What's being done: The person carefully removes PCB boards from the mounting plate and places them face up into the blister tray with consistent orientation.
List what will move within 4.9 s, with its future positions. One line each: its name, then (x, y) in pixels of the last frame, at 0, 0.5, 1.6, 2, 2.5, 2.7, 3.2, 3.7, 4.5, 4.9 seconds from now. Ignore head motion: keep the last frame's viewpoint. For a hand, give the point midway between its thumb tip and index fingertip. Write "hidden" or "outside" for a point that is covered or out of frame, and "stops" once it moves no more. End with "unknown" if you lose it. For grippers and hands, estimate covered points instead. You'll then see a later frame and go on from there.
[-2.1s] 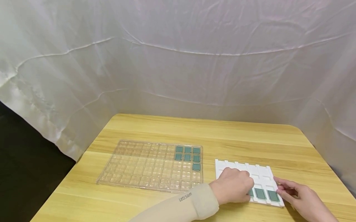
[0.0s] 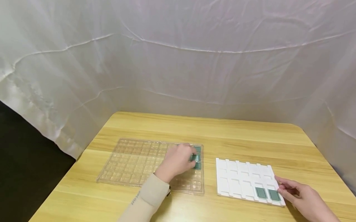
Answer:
small green PCB board: (195, 158) (188, 158) (188, 163) (188, 163) (188, 163) (188, 164) hidden hidden (187, 165) (187, 165)
left hand: (196, 159) (192, 161) (185, 167) (187, 167) (187, 167) (187, 167) (193, 167) (216, 167) (244, 183) (253, 188)

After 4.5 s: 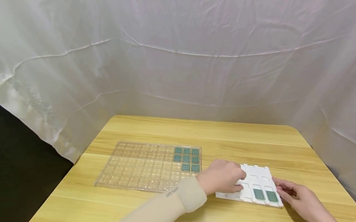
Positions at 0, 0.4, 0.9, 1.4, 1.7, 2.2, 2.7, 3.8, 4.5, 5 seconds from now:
small green PCB board: (259, 194) (259, 194) (259, 194) (260, 195) (260, 194) (260, 195) (260, 194) (235, 174) (208, 162) (191, 160)
left hand: (242, 185) (251, 189) (255, 194) (257, 197) (257, 197) (257, 196) (257, 196) (233, 176) (210, 165) (193, 163)

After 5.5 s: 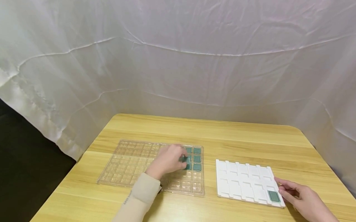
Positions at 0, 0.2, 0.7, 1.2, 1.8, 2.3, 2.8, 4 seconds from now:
small green PCB board: (184, 158) (181, 159) (178, 162) (177, 163) (177, 163) (177, 164) (181, 165) (178, 165)
left hand: (187, 162) (185, 163) (181, 165) (180, 165) (180, 165) (180, 166) (184, 168) (262, 189)

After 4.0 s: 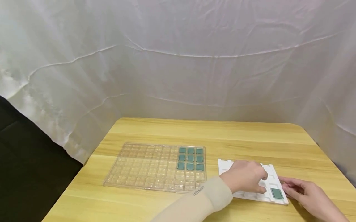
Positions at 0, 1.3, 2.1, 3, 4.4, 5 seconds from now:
small green PCB board: (277, 194) (277, 194) (278, 194) (273, 186) (226, 164) (211, 163)
left hand: (265, 187) (275, 196) (276, 195) (270, 188) (225, 168) (210, 167)

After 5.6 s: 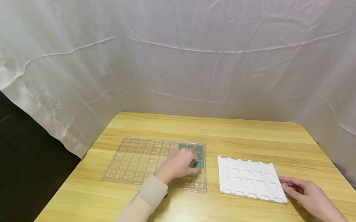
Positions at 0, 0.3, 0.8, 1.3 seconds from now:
small green PCB board: (197, 165) (191, 170) (190, 172) hidden
left hand: (197, 168) (191, 173) (188, 174) unknown

